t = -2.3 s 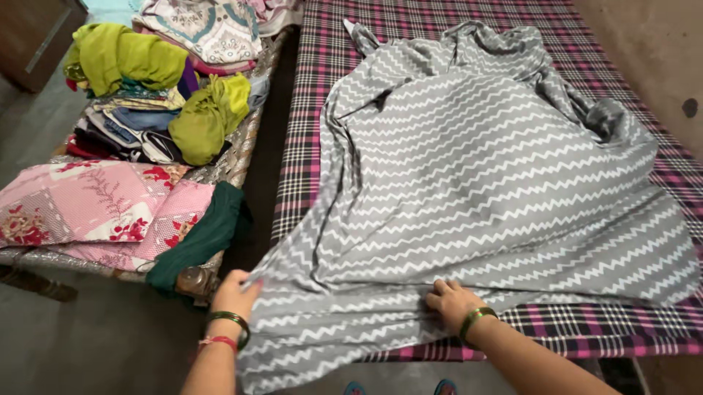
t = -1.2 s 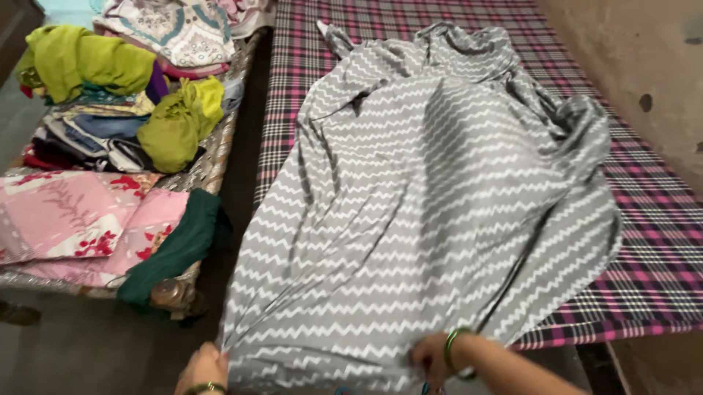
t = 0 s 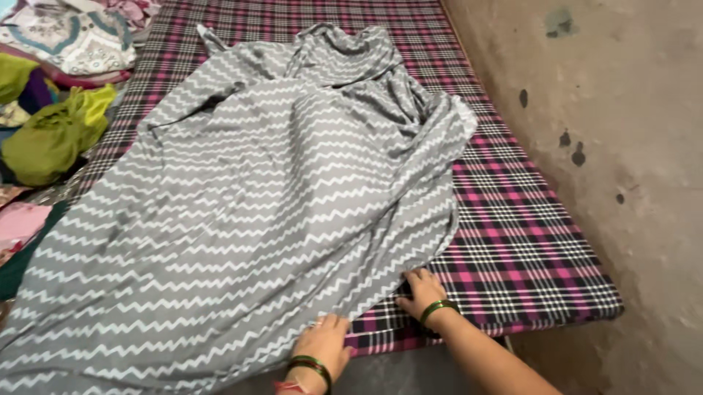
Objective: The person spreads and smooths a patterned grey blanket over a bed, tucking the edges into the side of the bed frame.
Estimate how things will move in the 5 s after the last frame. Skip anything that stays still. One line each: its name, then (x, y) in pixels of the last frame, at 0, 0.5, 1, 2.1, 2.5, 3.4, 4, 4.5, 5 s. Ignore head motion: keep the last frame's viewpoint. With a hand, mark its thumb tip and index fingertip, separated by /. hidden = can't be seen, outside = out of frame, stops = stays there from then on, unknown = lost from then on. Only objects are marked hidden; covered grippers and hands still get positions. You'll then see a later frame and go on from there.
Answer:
grey zigzag-patterned blanket: (269, 197) (283, 196) (300, 188) (336, 225) (351, 209) (341, 143) (332, 123) (366, 117) (375, 128)
left hand: (353, 350)/(349, 324) (393, 278)/(392, 260) (408, 329)/(417, 311) (431, 388)/(439, 377) (458, 330)/(452, 315) (445, 205)/(421, 201) (401, 136)/(401, 129) (417, 99)/(409, 85) (437, 139)/(429, 112)
right hand: (397, 300)/(404, 270) (411, 276)/(408, 254) (468, 186)/(447, 190) (603, 298)/(604, 298) (564, 260)/(565, 258) (468, 186)/(467, 184) (414, 151)/(418, 135) (492, 60)/(496, 51) (494, 135)/(508, 132)

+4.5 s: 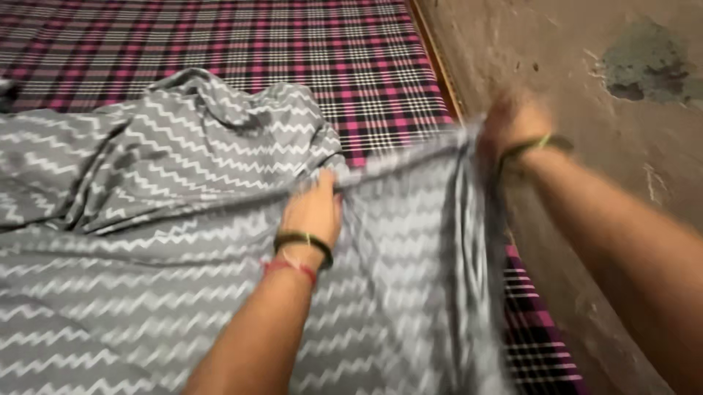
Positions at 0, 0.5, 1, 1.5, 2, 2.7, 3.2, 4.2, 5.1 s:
grey zigzag-patterned blanket: (236, 252) (263, 262) (257, 276) (255, 279) (275, 278) (314, 287) outside outside outside
left hand: (342, 208)/(328, 181) (373, 299)/(358, 242) (399, 394)/(380, 307) outside/(380, 298) (402, 393)/(384, 295) (334, 320)/(322, 301) outside outside unknown
right hand: (489, 131)/(496, 113) (496, 257)/(522, 244) (481, 303)/(481, 284) (450, 306)/(462, 289) (527, 233)/(561, 201) outside outside outside outside

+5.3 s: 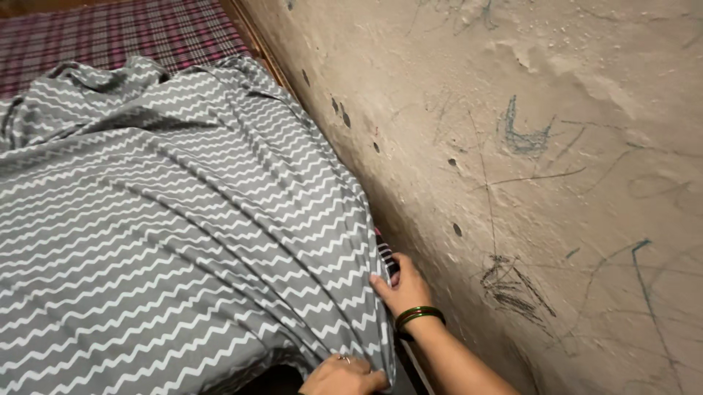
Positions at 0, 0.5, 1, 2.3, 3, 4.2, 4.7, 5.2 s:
grey zigzag-patterned blanket: (181, 219) (163, 233) (166, 229) (166, 213) (118, 236) (70, 240) (141, 232) (163, 217)
left hand: (372, 392)/(377, 383) (351, 379)/(358, 365) (299, 379)/(302, 355) (160, 346)/(146, 339) (87, 366)/(59, 368) (112, 384)/(106, 374) (185, 317)/(177, 304) (183, 296)/(173, 297)
right hand: (379, 283)/(396, 261) (371, 248)/(357, 253) (430, 265)/(416, 250) (387, 248)/(381, 240) (299, 246)/(294, 238) (339, 253)/(338, 247) (404, 225)/(406, 228) (400, 196)/(401, 198)

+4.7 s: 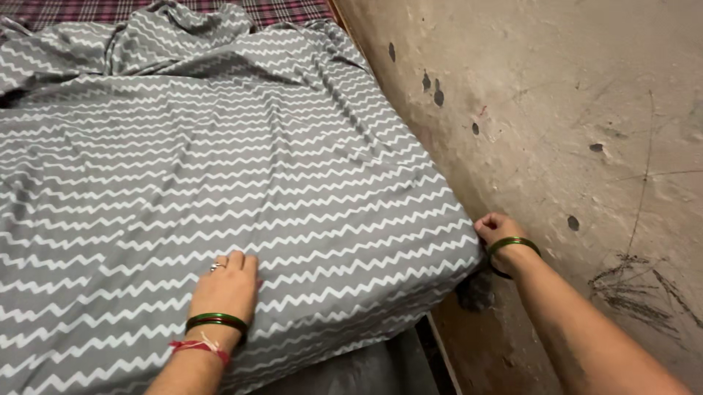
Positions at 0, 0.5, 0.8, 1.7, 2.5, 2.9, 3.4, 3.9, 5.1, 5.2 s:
grey zigzag-patterned blanket: (220, 187) (243, 175) (249, 163) (243, 118) (252, 111) (257, 111) (297, 135) (287, 149) (86, 191) (72, 193)
left hand: (255, 281)/(248, 266) (256, 259)/(244, 259) (268, 212)/(254, 206) (263, 141)/(251, 132) (250, 135)/(242, 130) (324, 169)/(324, 144) (313, 218)/(311, 185) (323, 251)/(317, 221) outside outside
right hand: (478, 226)/(478, 229) (480, 194)/(479, 197) (474, 178)/(467, 179) (397, 111)/(402, 109) (387, 94)/(390, 91) (403, 130)/(415, 121) (504, 230)/(504, 239) (523, 295)/(518, 283) (155, 260)/(155, 239) (138, 280)/(136, 261)

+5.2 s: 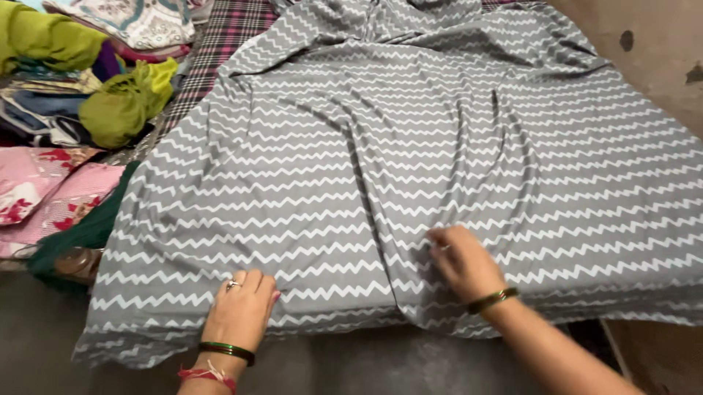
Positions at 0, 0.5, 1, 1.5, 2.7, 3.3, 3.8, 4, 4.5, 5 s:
grey zigzag-patterned blanket: (401, 165) (387, 164) (393, 173) (386, 168) (277, 169) (299, 174) (314, 172) (316, 171) (308, 168) (312, 167)
left hand: (279, 296)/(267, 287) (195, 333)/(185, 324) (265, 331)/(257, 301) (253, 317)/(243, 309) (70, 332)/(59, 338) (122, 250)/(116, 260) (103, 226)/(88, 236) (108, 224)/(92, 232) (107, 226)/(94, 215) (159, 266)/(162, 231)
right hand: (438, 251)/(435, 234) (440, 263)/(435, 253) (436, 273)/(433, 260) (415, 297)/(416, 278) (266, 237)/(265, 222) (315, 220)/(328, 197) (315, 236)/(343, 203) (313, 239)/(340, 207) (305, 240)/(326, 208) (230, 265)/(235, 227)

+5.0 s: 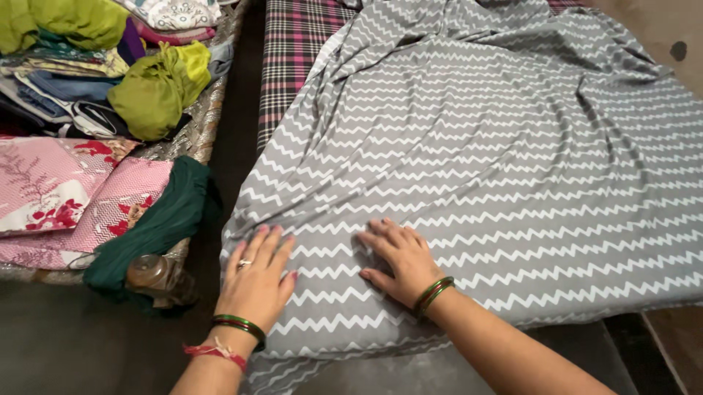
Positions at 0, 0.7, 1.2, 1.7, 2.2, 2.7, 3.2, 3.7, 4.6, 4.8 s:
grey zigzag-patterned blanket: (461, 170) (477, 158) (455, 127) (437, 96) (417, 88) (398, 88) (383, 87) (368, 83) (362, 96) (358, 97)
left hand: (295, 277)/(294, 240) (326, 254)/(321, 222) (346, 214)/(333, 200) (297, 141)/(285, 125) (281, 123)/(269, 118) (230, 118)/(220, 118) (219, 107)/(208, 102) (265, 128)/(261, 143) (269, 184)/(269, 192) (240, 178)/(238, 183)
right hand: (365, 272)/(365, 232) (440, 236)/(447, 206) (464, 196)/(460, 178) (424, 135)/(420, 121) (401, 108)/(401, 106) (378, 101)/(375, 92) (368, 82)/(369, 77) (324, 86)/(324, 80) (310, 95)/(313, 72) (309, 95)/(314, 74)

